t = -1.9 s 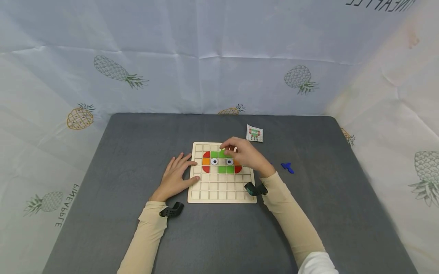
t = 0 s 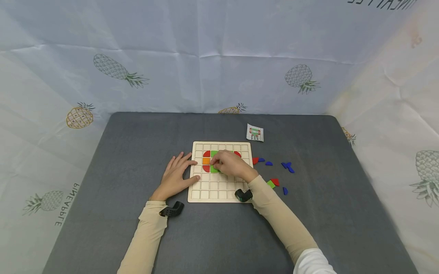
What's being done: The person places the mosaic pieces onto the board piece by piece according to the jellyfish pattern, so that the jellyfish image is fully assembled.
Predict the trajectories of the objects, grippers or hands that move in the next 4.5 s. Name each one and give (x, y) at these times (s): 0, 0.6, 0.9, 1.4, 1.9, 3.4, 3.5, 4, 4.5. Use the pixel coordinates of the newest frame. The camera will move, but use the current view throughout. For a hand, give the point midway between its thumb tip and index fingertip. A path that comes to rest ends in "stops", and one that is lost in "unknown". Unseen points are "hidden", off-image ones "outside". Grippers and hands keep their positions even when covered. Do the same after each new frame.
green square tile: (271, 184) (271, 184) (271, 184) (271, 184) (271, 184) (271, 184) (271, 184) (270, 185) (266, 176)
right hand: (211, 167) (211, 167) (210, 167) (222, 165) (243, 165) (273, 180) (273, 181) (271, 186) (269, 179)

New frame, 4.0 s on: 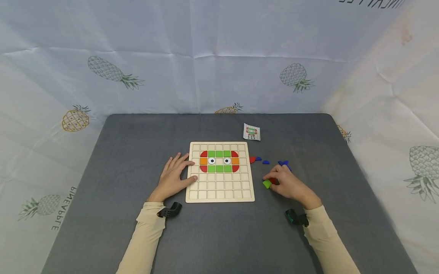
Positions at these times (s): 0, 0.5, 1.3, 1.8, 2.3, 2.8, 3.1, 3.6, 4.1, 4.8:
green square tile: (267, 183) (262, 175) (236, 163) (225, 166) (221, 172) (221, 175) stops
right hand: (268, 185) (265, 177) (236, 163) (224, 165) (220, 171) (219, 175) (218, 175) (218, 176) (226, 166) (243, 164)

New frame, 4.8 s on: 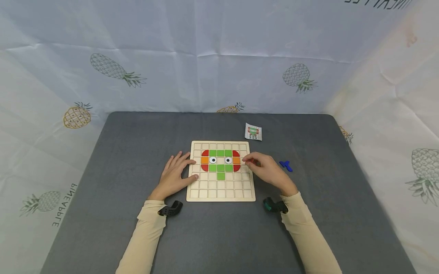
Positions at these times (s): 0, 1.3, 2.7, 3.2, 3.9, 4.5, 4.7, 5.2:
red quarter-circle tile: (274, 181) (274, 181) (274, 177) (266, 169) (242, 166) (232, 172) (231, 174) (229, 177)
right hand: (245, 164) (273, 174) (274, 179) (267, 170) (244, 167) (233, 173) (231, 175) (229, 177)

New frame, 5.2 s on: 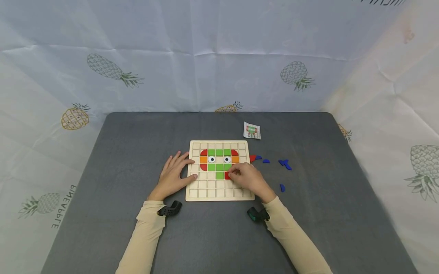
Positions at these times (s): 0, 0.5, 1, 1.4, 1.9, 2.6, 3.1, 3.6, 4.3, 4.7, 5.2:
red quarter-circle tile: (252, 158) (252, 158) (252, 158) (252, 158) (252, 158) (252, 158) (254, 162) (256, 160) (241, 161) (230, 159) (219, 162)
right hand: (228, 176) (229, 176) (221, 172) (221, 176) (230, 171) (252, 157) (253, 162) (254, 163) (241, 161) (229, 160) (219, 163)

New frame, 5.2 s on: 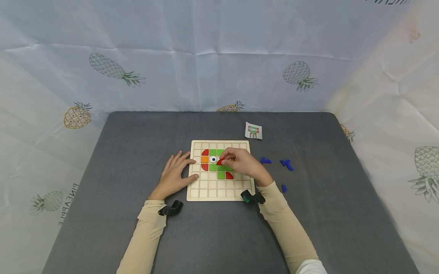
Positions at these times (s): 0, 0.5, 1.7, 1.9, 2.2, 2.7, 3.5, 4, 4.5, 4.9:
red quarter-circle tile: (220, 162) (215, 166) (212, 176) stops
right hand: (221, 163) (215, 167) (212, 176) (213, 176) (213, 177) (213, 177) (220, 178) (222, 169) (224, 169) (229, 161)

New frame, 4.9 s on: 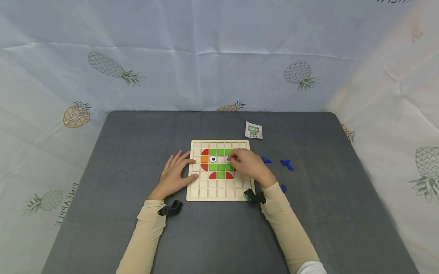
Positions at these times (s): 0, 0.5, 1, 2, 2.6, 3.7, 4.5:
right hand: (229, 161) (235, 159) (243, 158) (268, 167) (284, 168) (286, 186) (285, 191)

